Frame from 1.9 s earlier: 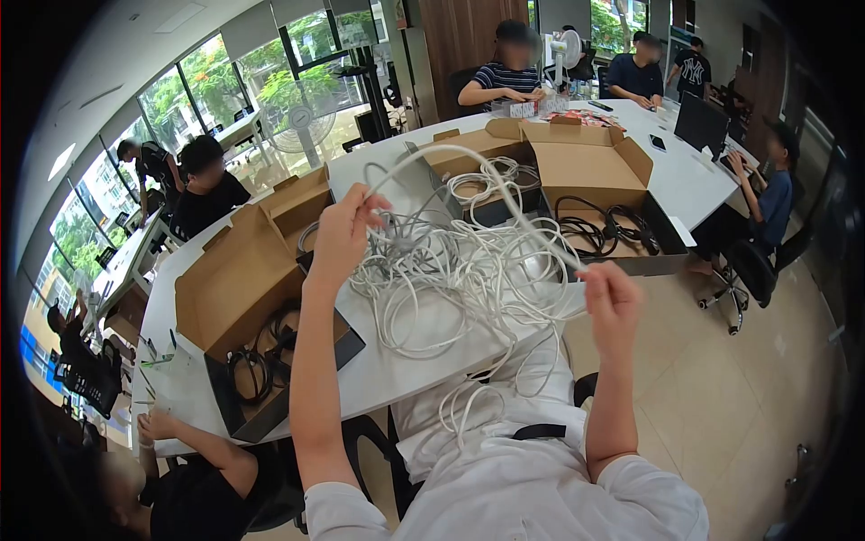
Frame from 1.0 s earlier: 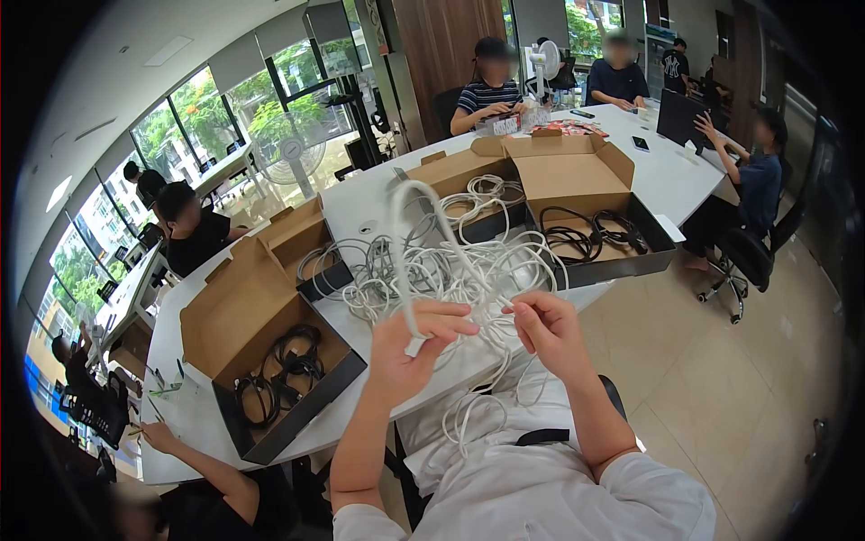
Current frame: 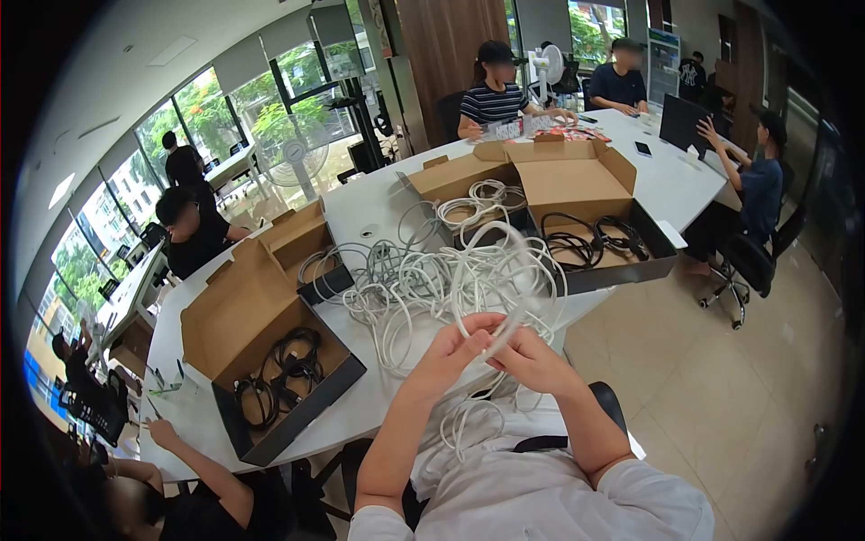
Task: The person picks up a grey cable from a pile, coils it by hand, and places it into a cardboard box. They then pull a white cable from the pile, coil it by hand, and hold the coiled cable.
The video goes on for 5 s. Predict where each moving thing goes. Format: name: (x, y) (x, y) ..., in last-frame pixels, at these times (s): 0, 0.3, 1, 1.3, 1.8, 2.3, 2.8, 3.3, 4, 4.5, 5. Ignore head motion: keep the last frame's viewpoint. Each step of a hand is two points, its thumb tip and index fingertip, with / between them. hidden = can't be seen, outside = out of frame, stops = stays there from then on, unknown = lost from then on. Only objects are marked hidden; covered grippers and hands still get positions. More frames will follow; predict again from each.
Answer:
white cable: (492, 291) (463, 276) (483, 330) (504, 317) (513, 316) (466, 349) (464, 333) (469, 336) (426, 246) (259, 308) (138, 466)
left hand: (490, 339)/(501, 316) (437, 314)/(459, 291) (440, 313)/(445, 315) (477, 326)/(472, 315) (496, 345)/(506, 341) (457, 358)/(448, 361) (436, 333)/(428, 335) (453, 341)/(447, 330) (359, 280)/(384, 283) (226, 373)/(253, 365) (154, 522)/(178, 520)
right hand: (486, 346)/(492, 369) (495, 351)/(489, 371) (540, 334)/(534, 298) (542, 316)/(532, 286) (565, 299)/(552, 279) (497, 334)/(477, 336) (469, 322)/(495, 338) (482, 329)/(487, 329) (555, 337)/(522, 340) (440, 322)/(420, 319) (420, 405)/(412, 387)

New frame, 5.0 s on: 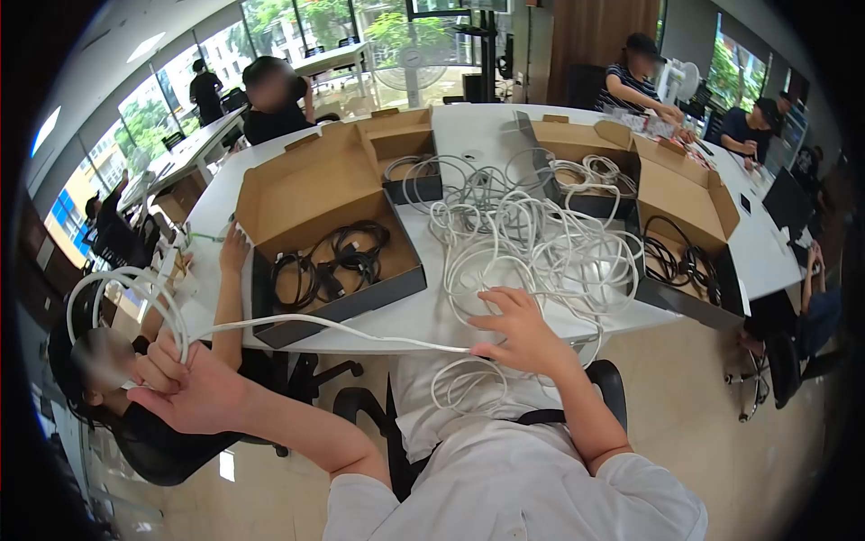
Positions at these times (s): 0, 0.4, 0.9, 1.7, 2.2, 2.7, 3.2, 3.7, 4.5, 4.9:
white cable: (135, 318) (117, 355) (101, 369) (180, 233) (270, 261) (400, 288) (427, 325) (430, 331) (365, 303) (350, 308)
left hand: (129, 389)/(159, 391) (114, 413)/(138, 418) (98, 421)/(118, 426) (151, 309)/(176, 305) (224, 322)/(236, 305) (345, 313)/(357, 316) (364, 316)/(387, 329) (368, 314)/(382, 327) (296, 309)/(319, 319) (306, 324)/(327, 340)
right hand: (479, 346)/(477, 325) (537, 302)/(519, 284) (609, 228)/(610, 197) (454, 424)/(446, 400) (473, 279)/(453, 266) (455, 259)/(448, 239) (425, 291)/(412, 254) (426, 311)/(408, 265) (513, 239)/(495, 251) (430, 301)/(421, 311)

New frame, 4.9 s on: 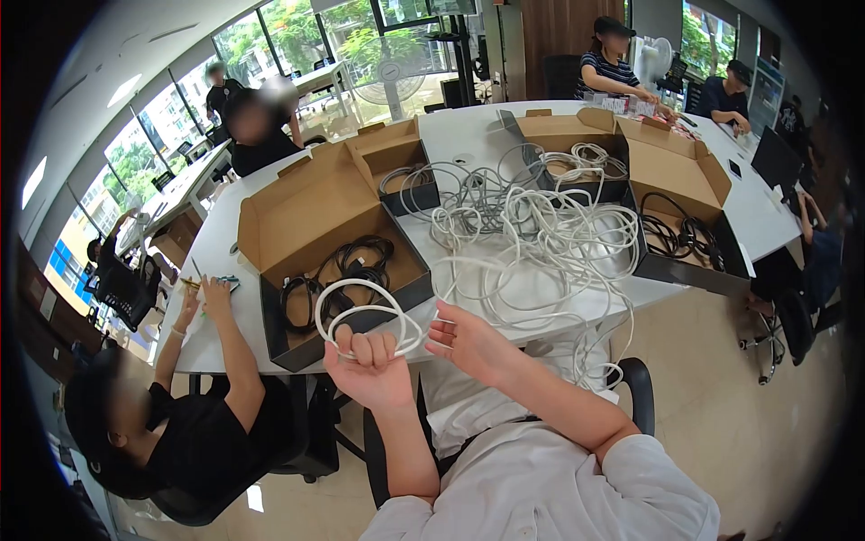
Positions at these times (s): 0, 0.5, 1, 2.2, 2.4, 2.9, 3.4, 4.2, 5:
white cable: (368, 319) (425, 317) (454, 307) (472, 311) (454, 302) (521, 305) (492, 349) (444, 307) (588, 348)
left hand: (326, 341)/(348, 354) (392, 339)/(412, 355) (437, 339)/(449, 329) (409, 304)/(431, 332) (385, 302)/(408, 329) (460, 304)/(467, 332) (433, 313)/(469, 308) (381, 312)/(387, 325) (529, 314)/(540, 336)
right hand: (444, 303)/(436, 314) (474, 295)/(461, 295) (495, 275)/(480, 269) (519, 262)/(511, 263) (533, 252)/(525, 249) (529, 272)/(523, 250) (476, 350)/(456, 337) (565, 395)/(558, 402) (616, 306)/(593, 329)

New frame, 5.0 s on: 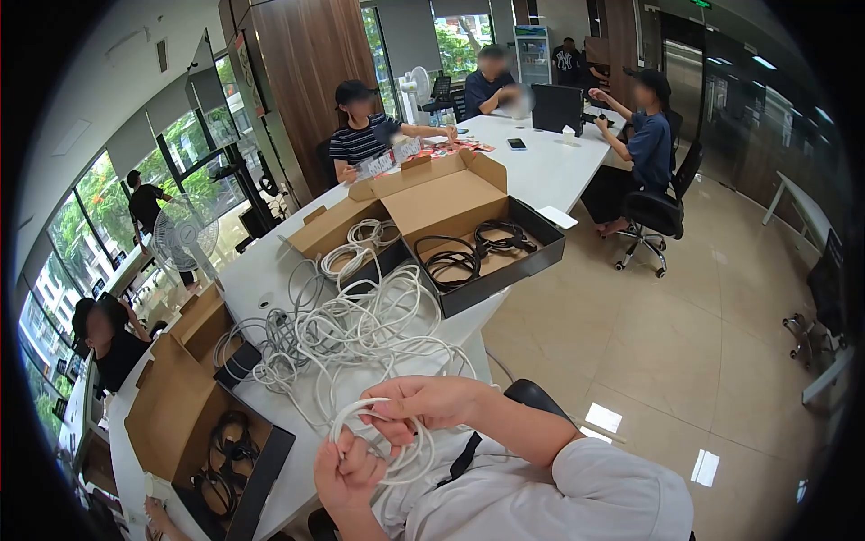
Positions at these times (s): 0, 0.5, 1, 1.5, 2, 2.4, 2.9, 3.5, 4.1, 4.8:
white cable: (381, 441) (373, 434) (363, 433) (357, 421) (266, 432) (266, 433) (210, 436) (224, 435) (300, 427) (363, 418)
left hand: (319, 441)/(341, 451) (312, 426)/(342, 437) (315, 422)/(358, 436) (309, 421)/(340, 441) (224, 446)/(241, 461) (230, 448)/(245, 460) (196, 456)/(211, 469) (203, 445)/(216, 455) (238, 429)/(264, 443) (306, 415)/(344, 404)
right hand: (373, 401)/(373, 426) (360, 378)/(377, 402) (353, 388)/(385, 411) (347, 399)/(346, 400) (355, 445)/(341, 420) (338, 441)/(327, 440) (389, 406)/(379, 413) (456, 368)/(461, 358) (364, 399)/(343, 398) (360, 389)/(365, 405)

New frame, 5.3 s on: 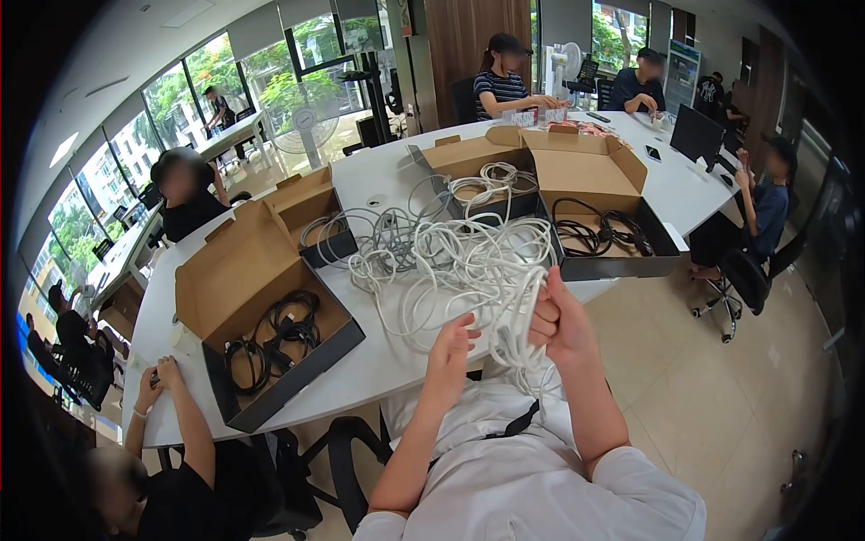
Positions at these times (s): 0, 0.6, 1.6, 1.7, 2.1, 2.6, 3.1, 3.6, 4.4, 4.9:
white cable: (519, 325) (550, 297) (482, 293) (460, 297) (467, 310) (516, 322) (518, 334) (517, 346) (524, 340) (431, 305)
left hand: (460, 328)/(469, 317) (449, 359)/(446, 341) (452, 327)/(456, 343) (423, 291)/(428, 315) (440, 306)/(453, 327) (480, 311)/(509, 321) (476, 315)/(515, 339) (477, 339)/(503, 382) (472, 321)/(484, 360) (371, 308)/(398, 348)
right hand: (556, 267)/(549, 300) (583, 270)/(581, 294) (518, 288)/(482, 281) (535, 272)/(492, 253) (501, 301)/(490, 278) (527, 288)/(514, 268) (525, 294)/(503, 298) (507, 307)/(497, 314) (537, 295)/(518, 315) (491, 339)/(471, 336)

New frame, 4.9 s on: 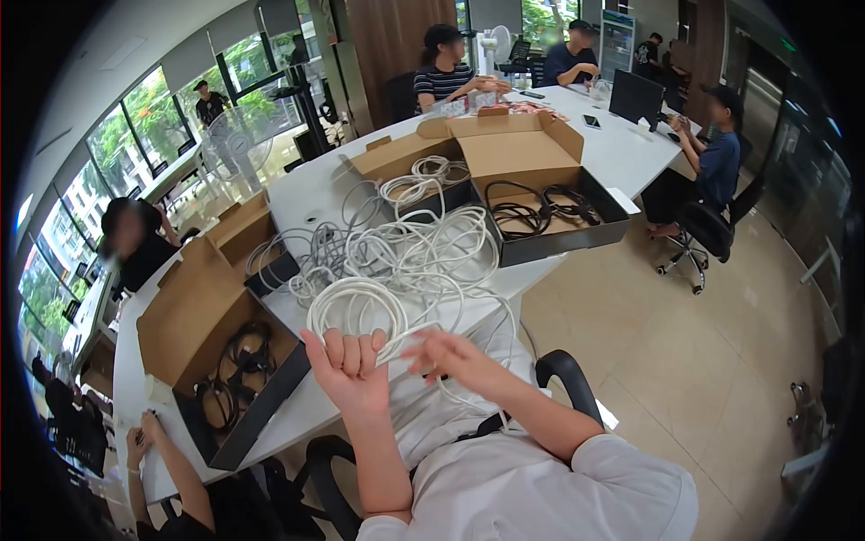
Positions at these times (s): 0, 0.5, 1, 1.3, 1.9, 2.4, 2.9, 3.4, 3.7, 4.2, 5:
white cable: (357, 319) (377, 342) (275, 396) (262, 361) (140, 462) (216, 374) (316, 349) (437, 368) (450, 364) (446, 342) (480, 339)
left hand: (299, 332)/(333, 368) (310, 356)/(345, 397) (211, 441)/(266, 461) (203, 405)/(252, 434) (126, 485)/(144, 492) (170, 414)/(209, 441) (237, 376)/(284, 418) (387, 346)/(386, 389) (420, 344)/(418, 372) (432, 334)/(426, 342) (381, 310)/(369, 291)
right hand: (428, 343)/(410, 341) (470, 303)/(459, 316) (443, 331)/(443, 324) (429, 324)/(432, 314) (577, 192)/(576, 190) (490, 215)/(496, 197) (440, 312)/(400, 339) (466, 305)/(442, 322) (464, 327)/(442, 352) (447, 344)/(441, 338) (490, 310)/(482, 318)

